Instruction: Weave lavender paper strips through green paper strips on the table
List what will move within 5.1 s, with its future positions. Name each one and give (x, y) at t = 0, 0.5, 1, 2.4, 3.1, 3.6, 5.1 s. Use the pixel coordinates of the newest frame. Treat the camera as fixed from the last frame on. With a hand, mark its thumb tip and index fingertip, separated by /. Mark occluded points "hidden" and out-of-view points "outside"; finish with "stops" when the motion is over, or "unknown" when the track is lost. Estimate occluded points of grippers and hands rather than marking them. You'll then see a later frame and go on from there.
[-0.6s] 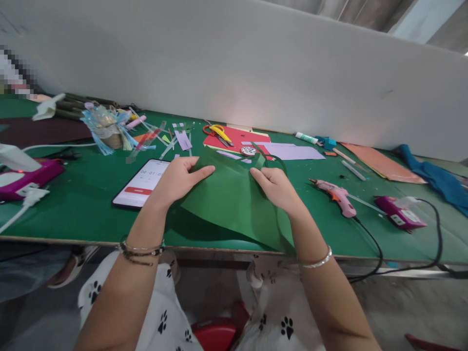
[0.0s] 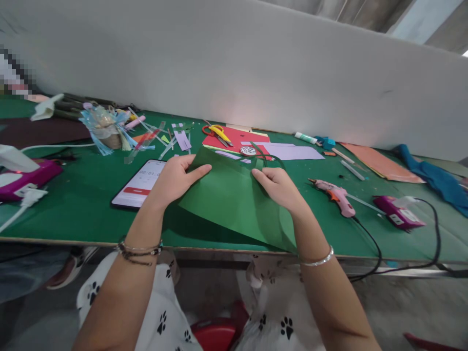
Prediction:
green paper sheet: (234, 198) (233, 198) (237, 198) (246, 206) (238, 208) (230, 198) (236, 180)
green paper strip: hidden hidden hidden (270, 168) (274, 171) (255, 177) hidden
left hand: (212, 167)/(208, 173) (208, 165)/(205, 169) (209, 167)/(202, 176) (221, 172)/(206, 156) (213, 169)/(211, 168) (202, 159)/(201, 155) unknown
right hand: (251, 171)/(270, 184) (253, 170)/(271, 184) (260, 169)/(282, 182) (258, 165)/(266, 185) (259, 169)/(256, 183) (248, 183)/(258, 190) (262, 159)/(274, 179)

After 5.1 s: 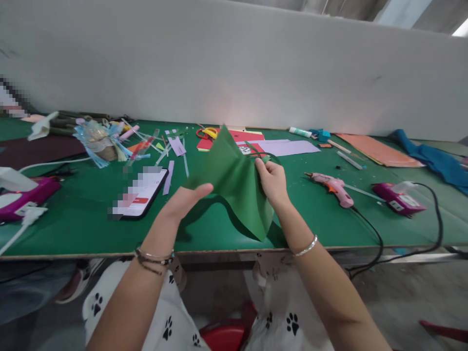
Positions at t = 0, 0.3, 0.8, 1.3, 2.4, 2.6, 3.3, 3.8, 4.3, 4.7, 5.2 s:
green paper sheet: (230, 180) (228, 175) (240, 188) (231, 184) (224, 178) (223, 176) (230, 183) (225, 183) (222, 180) stops
right hand: (254, 157)/(268, 176) (257, 156)/(268, 174) (256, 159)/(266, 175) (246, 165)/(258, 180) (252, 157)/(252, 175) (246, 159)/(252, 181) (251, 161)/(259, 180) (246, 164)/(260, 182) (243, 167)/(258, 184) (250, 160)/(254, 178) (250, 163)/(258, 180)

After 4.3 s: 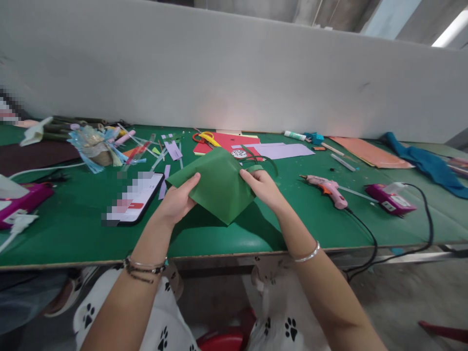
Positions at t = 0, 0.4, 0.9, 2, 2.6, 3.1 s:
green paper sheet: (218, 183) (217, 183) (215, 181) (209, 178) stops
green paper strip: hidden hidden hidden (252, 183) (254, 181) (260, 177)
left hand: (200, 174)/(205, 170) (197, 173)/(202, 168) (192, 172)/(199, 164) (186, 168)/(194, 162) (183, 168)/(191, 161) (181, 166)/(189, 159)
right hand: (239, 170)/(254, 187) (246, 163)/(249, 181) (245, 167)/(253, 183) (243, 167)/(252, 186) (249, 163)/(250, 177) (259, 155)/(257, 173)

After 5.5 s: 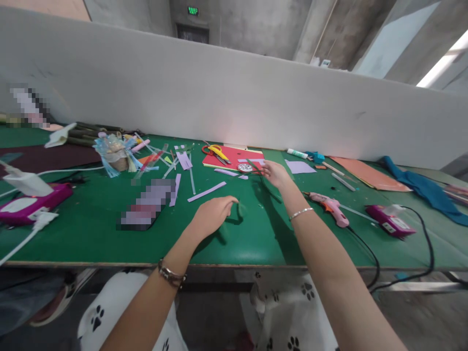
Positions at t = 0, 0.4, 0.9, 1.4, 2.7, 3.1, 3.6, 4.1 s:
green paper strip: (240, 208) (225, 196) (223, 200) (235, 191) (238, 194) (242, 212) (243, 204) (250, 204)
left hand: (229, 205)/(236, 205) (221, 184)/(227, 196) (208, 183)/(211, 177) (229, 190)/(230, 175) (243, 204)/(236, 176) (250, 196)/(250, 198) (248, 197)/(256, 205) (251, 208)/(261, 213)

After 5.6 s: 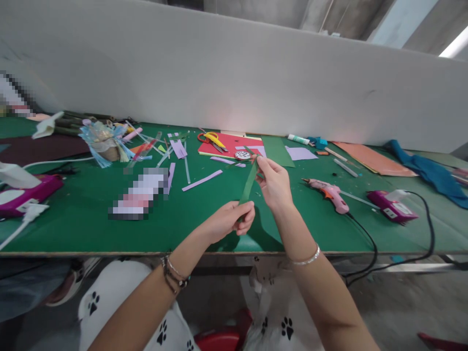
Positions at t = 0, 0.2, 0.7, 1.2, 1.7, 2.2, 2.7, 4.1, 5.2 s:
green paper strip: (249, 184) (251, 183) (250, 182) (245, 182) (241, 190) (245, 182) (230, 189) (228, 177) (228, 175)
left hand: (260, 201)/(244, 221) (257, 200)/(245, 220) (249, 200)/(227, 218) (239, 200)/(216, 217) (239, 191)/(247, 204) (234, 193)/(229, 208) (225, 190)/(224, 194) (208, 176)/(211, 182) (203, 176)/(206, 182)
right hand: (257, 157)/(253, 158) (258, 157)/(255, 159) (260, 159)/(263, 166) (261, 163)/(262, 161) (256, 165)/(256, 164) (257, 174)/(254, 168) (239, 189)/(238, 197) (249, 180)/(252, 190) (252, 174)/(256, 185)

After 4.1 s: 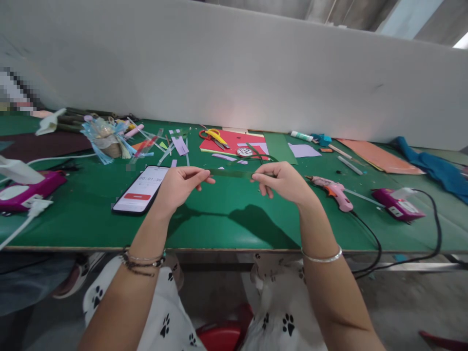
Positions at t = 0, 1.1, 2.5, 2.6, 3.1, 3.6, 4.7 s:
green paper strip: (230, 174) (230, 172) (242, 179) (242, 179) (244, 178) (229, 205) (241, 201)
left hand: (209, 172)/(212, 179) (204, 172)/(207, 179) (236, 182)/(230, 197) (238, 184)/(233, 195) (232, 187)/(224, 201) (211, 212)/(199, 224) (247, 233)/(244, 207)
right hand: (251, 177)/(254, 187) (254, 171)/(259, 182) (247, 168)/(251, 180) (248, 169)/(253, 181) (258, 163)/(264, 178) (248, 190)/(253, 200) (250, 193)/(249, 196)

